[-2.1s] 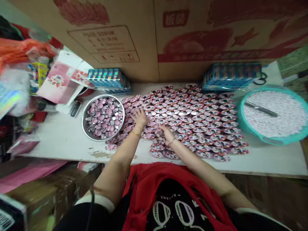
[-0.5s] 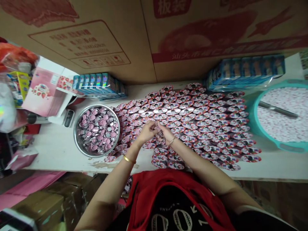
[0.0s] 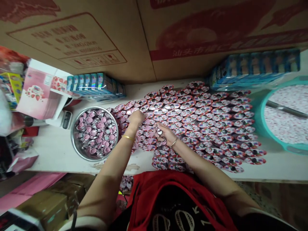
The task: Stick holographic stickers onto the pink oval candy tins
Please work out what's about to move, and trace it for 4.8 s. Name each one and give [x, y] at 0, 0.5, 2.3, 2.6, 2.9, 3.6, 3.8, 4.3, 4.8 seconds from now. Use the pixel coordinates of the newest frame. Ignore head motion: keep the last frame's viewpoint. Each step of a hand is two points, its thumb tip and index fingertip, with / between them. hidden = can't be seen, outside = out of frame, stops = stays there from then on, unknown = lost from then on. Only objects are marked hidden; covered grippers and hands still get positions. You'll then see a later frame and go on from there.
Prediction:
handful of small pink foil cups: [160, 133] [159, 131] hidden [160, 120] [161, 118] [164, 114] [164, 114] [163, 116] hidden
left hand: [147, 115]/[142, 117] [157, 125]/[157, 125] [141, 102]/[135, 106] [153, 111]/[151, 109] [161, 111]/[160, 110] [150, 94]/[144, 92] [151, 94]/[146, 90] [164, 115]/[162, 119] [154, 101]/[154, 99]

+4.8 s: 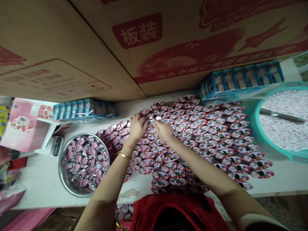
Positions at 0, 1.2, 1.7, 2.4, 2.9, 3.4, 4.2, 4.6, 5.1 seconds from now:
handful of small pink foil cups: hidden hidden hidden hidden [93, 163] [93, 174] [175, 166] [174, 154] [170, 151]
left hand: [147, 119]/[147, 116] [153, 125]/[152, 128] [149, 122]/[145, 124] [83, 199]/[88, 192] [92, 193]/[98, 188] [69, 190]/[75, 179] [152, 132]/[151, 132] [155, 128]/[150, 128] [164, 148]/[165, 146]

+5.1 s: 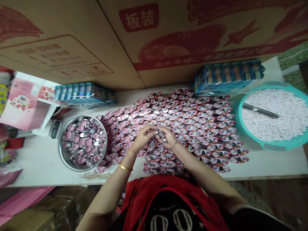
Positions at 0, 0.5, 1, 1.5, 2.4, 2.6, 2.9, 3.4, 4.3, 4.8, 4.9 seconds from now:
handful of small pink foil cups: [161, 135] [163, 136] [164, 138] [162, 140] [162, 148] [163, 148] [167, 150] [167, 155] [167, 159] [170, 164] [169, 165]
left hand: [156, 132]/[157, 130] [149, 122]/[147, 124] [160, 129]/[157, 127] [150, 129]/[149, 130] [158, 142]/[158, 142] [153, 136]/[152, 138] [154, 136]/[148, 136] [165, 146]/[162, 142] [153, 143]/[147, 144] [152, 146]/[154, 143] [151, 147]/[154, 142]
right hand: [158, 127]/[159, 128] [161, 128]/[161, 128] [161, 127]/[162, 130] [160, 132]/[160, 133] [159, 136]/[162, 140] [160, 137]/[162, 140] [164, 138]/[164, 140] [164, 141]/[165, 144] [164, 146]/[164, 149] [167, 151]/[167, 156] [167, 152]/[166, 157]

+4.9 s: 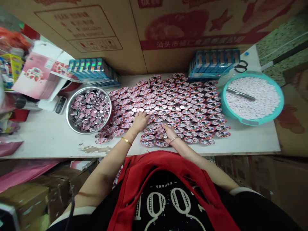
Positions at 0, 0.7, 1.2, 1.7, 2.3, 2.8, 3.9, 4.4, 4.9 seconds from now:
handful of small pink foil cups: [162, 132] [164, 146] [162, 143] [170, 156] [164, 155] [169, 161] [176, 162] [175, 157] [178, 156]
left hand: [148, 119]/[150, 116] [148, 131]/[147, 132] [150, 130]/[147, 130] [147, 137]/[146, 138] [154, 139]/[152, 139] [147, 142]/[146, 142] [162, 143]/[160, 142] [166, 143]/[163, 140] [162, 135]/[160, 135]
right hand: [161, 121]/[159, 126] [160, 137]/[158, 139] [164, 128]/[156, 135] [164, 146]/[162, 146] [159, 157]/[160, 139] [166, 154]/[165, 158] [172, 153]/[170, 153] [173, 149]/[171, 151] [174, 149]/[173, 149]

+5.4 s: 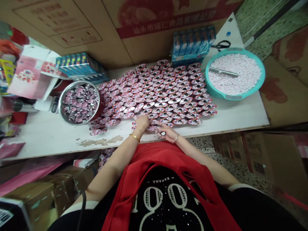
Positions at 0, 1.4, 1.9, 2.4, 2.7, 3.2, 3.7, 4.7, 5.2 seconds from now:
handful of small pink foil cups: [162, 133] [160, 126] [174, 132] [175, 134] [172, 128] hidden hidden hidden hidden
handful of small pink foil cups: hidden hidden hidden hidden hidden hidden hidden [81, 107] [61, 111]
left hand: [152, 121]/[148, 120] [162, 128]/[160, 129] [167, 124]/[164, 127] [169, 125]/[165, 126] [170, 129]/[171, 128] [166, 119]/[161, 119] [162, 119]/[158, 120] [83, 130]/[85, 133] [55, 108]/[62, 105]
right hand: [157, 129]/[156, 124] [158, 125]/[158, 122] [172, 129]/[171, 131] [181, 119]/[171, 123] [181, 116]/[169, 118] [168, 125]/[167, 119] [166, 121]/[162, 116] [72, 102]/[77, 104] [62, 109]/[60, 110]

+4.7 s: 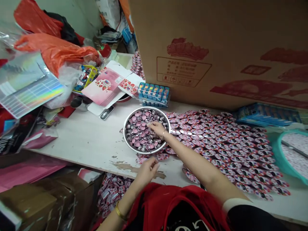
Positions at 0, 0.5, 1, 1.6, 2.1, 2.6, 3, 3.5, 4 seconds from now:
handful of small pink foil cups: [152, 130] [147, 134] [212, 163] [231, 178] [235, 176] [235, 175] [239, 170] [240, 162] [239, 158]
left hand: [158, 162]/[157, 165] [147, 132]/[147, 128] [214, 157]/[209, 148] [227, 171]/[222, 167] [206, 155]/[203, 155] [209, 155]/[203, 154] [218, 153]/[216, 154] [212, 149]/[207, 150] [239, 154]/[229, 154]
right hand: [148, 124]/[148, 126] [147, 133]/[145, 133] [206, 152]/[204, 155] [223, 165]/[224, 173] [229, 165]/[223, 167] [230, 161]/[228, 171] [233, 155]/[230, 162] [238, 151]/[231, 151] [242, 146]/[235, 149]

